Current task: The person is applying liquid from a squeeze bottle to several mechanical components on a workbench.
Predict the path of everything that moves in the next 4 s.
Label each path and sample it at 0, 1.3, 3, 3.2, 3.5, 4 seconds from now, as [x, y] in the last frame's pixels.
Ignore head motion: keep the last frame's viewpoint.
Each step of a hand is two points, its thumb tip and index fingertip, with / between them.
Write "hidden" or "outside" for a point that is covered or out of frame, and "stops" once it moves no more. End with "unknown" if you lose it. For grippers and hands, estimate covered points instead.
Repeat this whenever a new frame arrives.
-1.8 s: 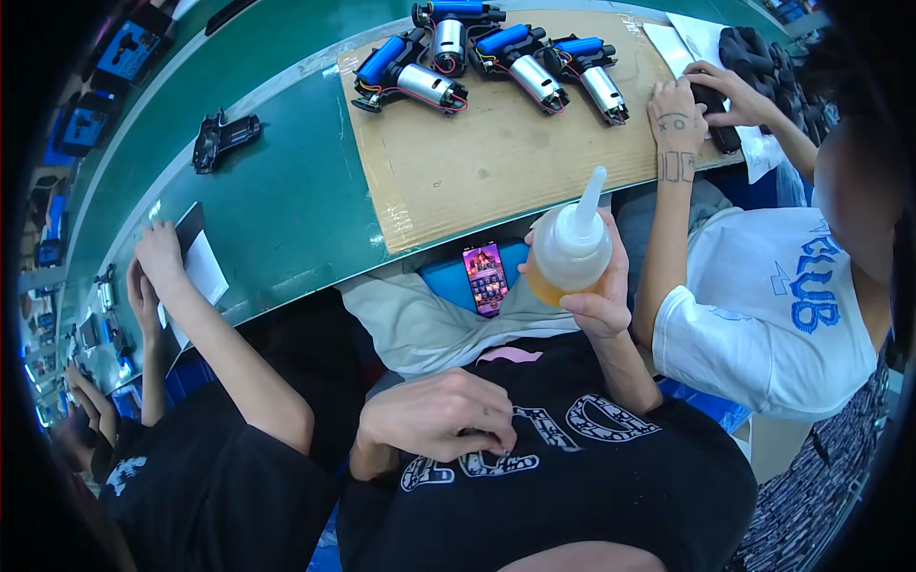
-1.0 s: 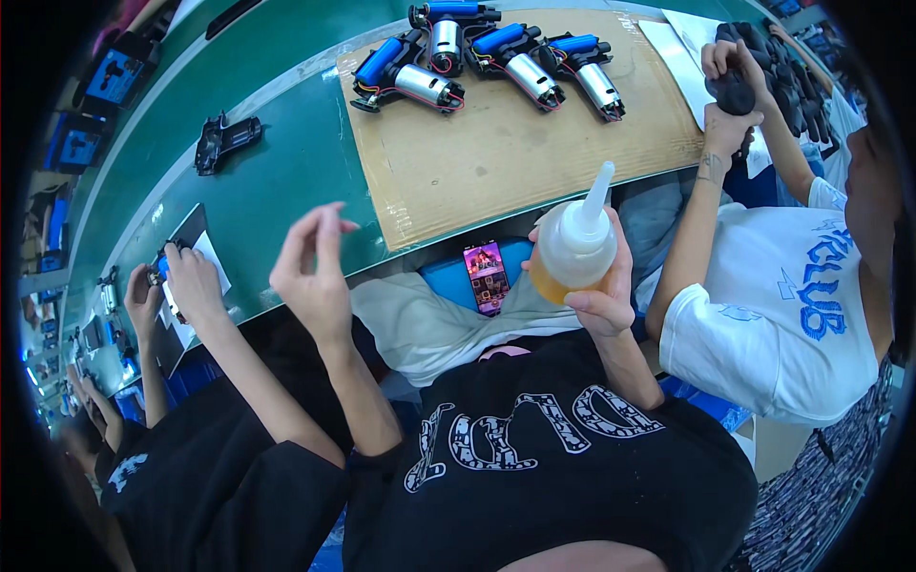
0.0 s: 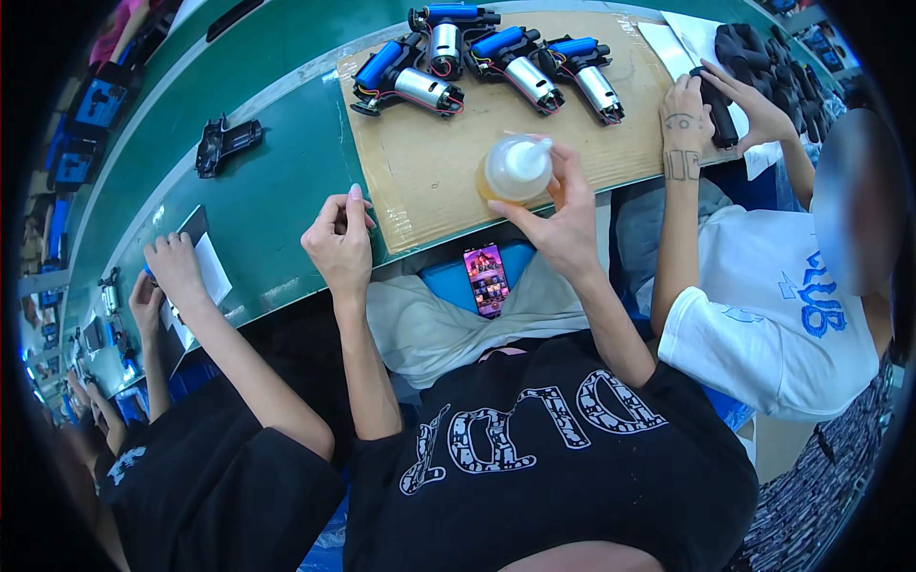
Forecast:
squeeze bottle of amber liquid: [515, 172] [491, 182] stops
right hand: [490, 206]/[530, 134] [475, 218]/[514, 149] stops

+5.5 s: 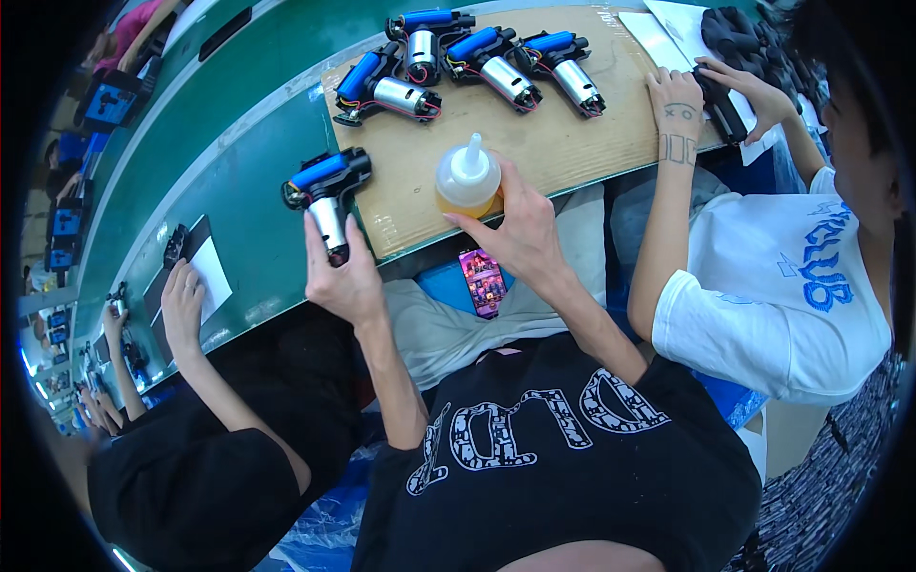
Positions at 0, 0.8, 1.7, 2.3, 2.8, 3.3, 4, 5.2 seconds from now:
squeeze bottle of amber liquid: [468, 180] [489, 167] [468, 203] [484, 224] [460, 231] [467, 229] [455, 227] [451, 223]
motor assembly with blue battery: [328, 194] [378, 183] [365, 178] [390, 185] stops
left hand: [345, 221]/[304, 217] [356, 217]/[313, 203] [362, 218]/[331, 202] [378, 229]/[347, 207] [379, 231]/[349, 216] [379, 232]/[353, 220] [379, 230]/[347, 194] [379, 233]/[355, 196]
right hand: [450, 216]/[483, 153] [468, 199]/[504, 147] [479, 238]/[479, 169] [495, 257]/[498, 193] [477, 256]/[451, 213] [477, 251]/[461, 205] [462, 249]/[446, 201] [462, 251]/[439, 207]

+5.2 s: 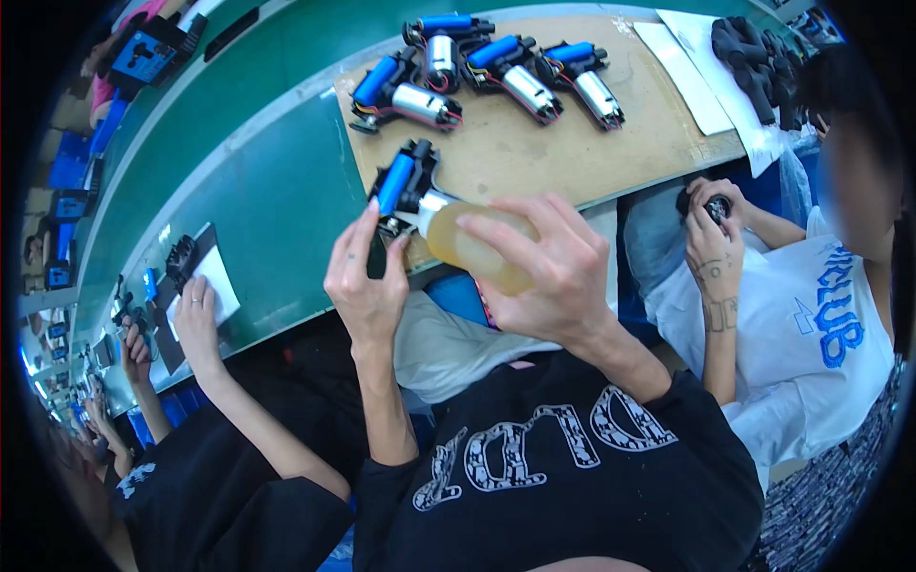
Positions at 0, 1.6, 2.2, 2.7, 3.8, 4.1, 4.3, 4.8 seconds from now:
squeeze bottle of amber liquid: [479, 239] [520, 218] [694, 262] [702, 254] [501, 211] [497, 172] [453, 186] [475, 180]
motor assembly with blue battery: [409, 187] [391, 191] [649, 73] [664, 72] stops
left hand: [397, 241]/[374, 204] [431, 238]/[453, 199] [631, 68]/[638, 62] [651, 72]/[664, 47] [373, 221]/[371, 217] [369, 220]/[366, 218] [338, 235]/[338, 233] [343, 226]/[346, 217]
right hand: [489, 267]/[469, 224] [541, 244]/[541, 187] [699, 309]/[710, 235] [714, 286]/[709, 221] [496, 251]/[507, 166] [481, 207]/[509, 144] [452, 238]/[497, 149] [845, 414]/[857, 382]

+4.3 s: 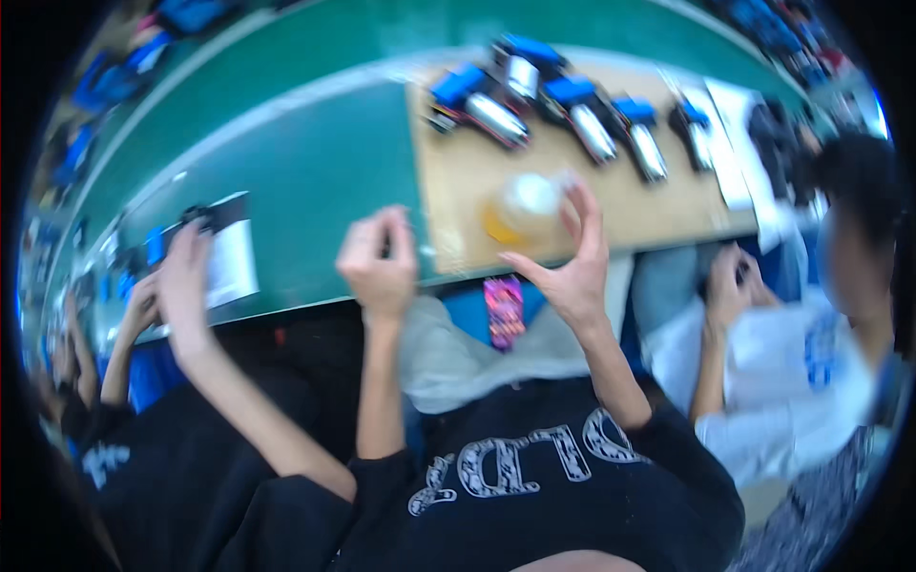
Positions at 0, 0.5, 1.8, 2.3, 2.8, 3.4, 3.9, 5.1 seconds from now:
squeeze bottle of amber liquid: [521, 209] [553, 210] [553, 210] [536, 210] stops
left hand: [389, 226]/[389, 224] [398, 218]/[400, 211] [421, 202]/[424, 196] [412, 221]/[414, 214] [415, 224]/[417, 218] [393, 223]/[396, 218] [421, 219]/[417, 211] [405, 221]/[405, 220]
right hand: [508, 256]/[569, 186] [821, 451]/[834, 424] [706, 463]/[733, 439] [504, 241]/[563, 179] [499, 241]/[546, 197] [521, 261]/[553, 188] [532, 248]/[559, 180] [570, 279]/[581, 220]

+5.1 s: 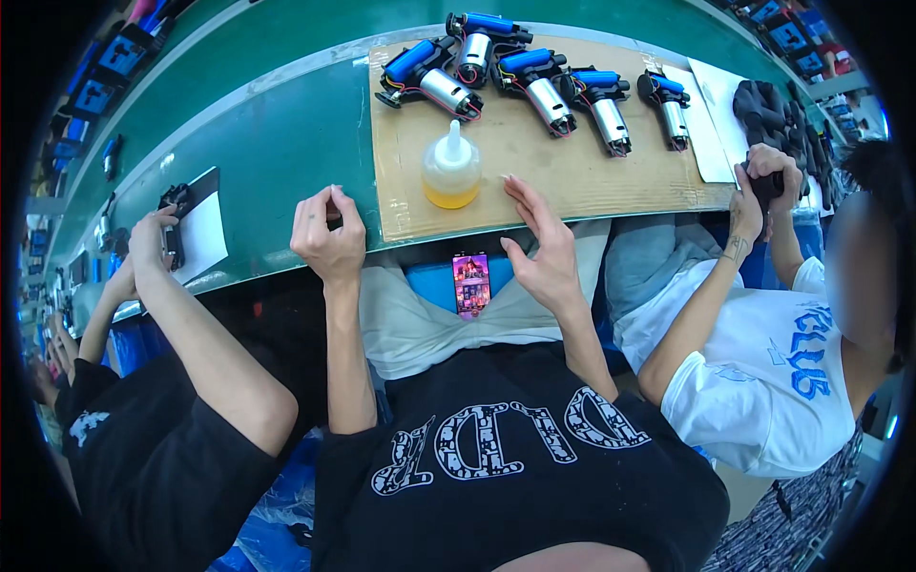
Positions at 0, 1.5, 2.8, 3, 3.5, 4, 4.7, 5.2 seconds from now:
motor assembly with blue battery: [112, 157] [112, 157] [112, 157] [112, 157] [112, 157] [112, 157] [112, 157] [244, 38]
left hand: [334, 187]/[335, 187] [337, 188]/[339, 187] [340, 188]/[342, 192] [352, 187]/[350, 202] [354, 186]/[350, 214] [353, 186]/[348, 213] [337, 168]/[337, 177] [260, 39]/[230, 42]
right hand: [508, 241]/[514, 178] [498, 237]/[496, 202] [502, 227]/[498, 205] stops

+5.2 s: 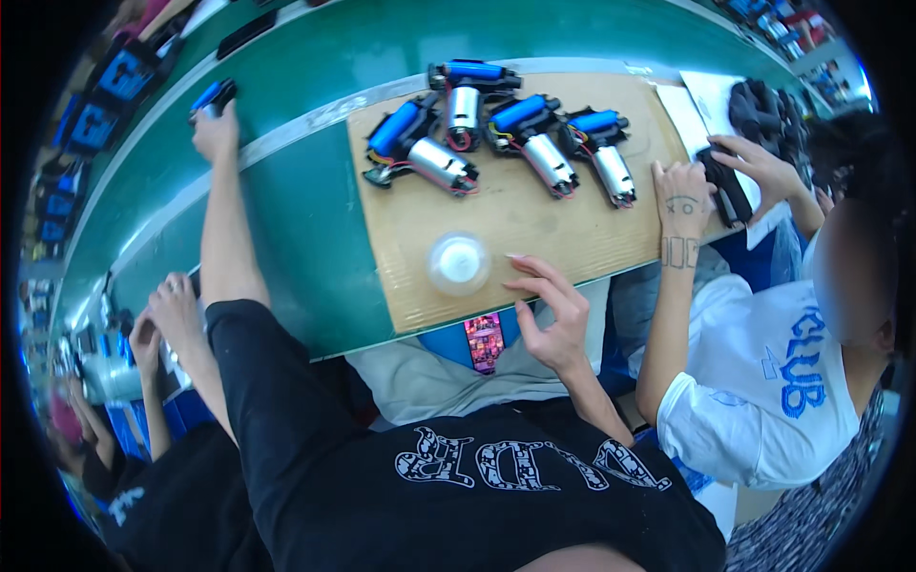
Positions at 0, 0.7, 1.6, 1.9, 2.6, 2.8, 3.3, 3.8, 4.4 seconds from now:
squeeze bottle of amber liquid: [458, 263] [458, 263] [478, 273] [468, 272] [468, 272] [468, 272] [477, 257] [545, 342] [502, 355]
motor assembly with blue battery: [213, 103] [321, 260] [385, 330] [386, 324] [409, 401] [400, 367] [420, 366] [445, 375] [450, 380]
left hand: [231, 102]/[199, 108] [309, 250]/[275, 236] [336, 276]/[306, 251] [337, 271]/[316, 251] [367, 295]/[340, 277] [365, 295]/[336, 278] [376, 298]/[347, 278] [405, 295]/[379, 274] [407, 293]/[380, 274]
right hand: [524, 303]/[515, 287] [450, 284]/[475, 204] [451, 283]/[491, 224] [476, 294]/[518, 252] [436, 321]/[434, 279] [457, 323]/[474, 283] [457, 276]/[498, 216] [548, 350]/[583, 297] [501, 349]/[505, 311]

